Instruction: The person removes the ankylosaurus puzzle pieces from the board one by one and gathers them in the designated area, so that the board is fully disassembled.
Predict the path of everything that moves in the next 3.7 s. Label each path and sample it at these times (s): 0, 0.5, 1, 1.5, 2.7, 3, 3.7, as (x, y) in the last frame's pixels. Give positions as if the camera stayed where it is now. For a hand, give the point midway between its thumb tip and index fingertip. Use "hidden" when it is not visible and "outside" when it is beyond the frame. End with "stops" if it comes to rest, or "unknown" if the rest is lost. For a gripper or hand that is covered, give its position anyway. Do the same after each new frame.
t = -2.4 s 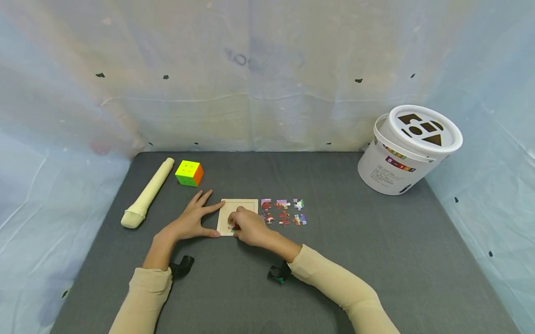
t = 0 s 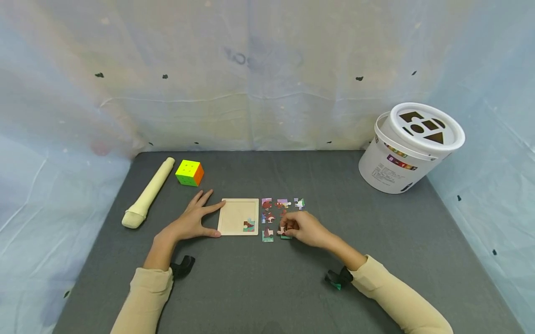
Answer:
green and red puzzle corner piece: (249, 225) (249, 225) (249, 225) (249, 225) (247, 227) (255, 224) (303, 231)
right hand: (279, 232) (278, 235) (278, 238) (267, 228) (239, 227) (250, 222) (297, 230)

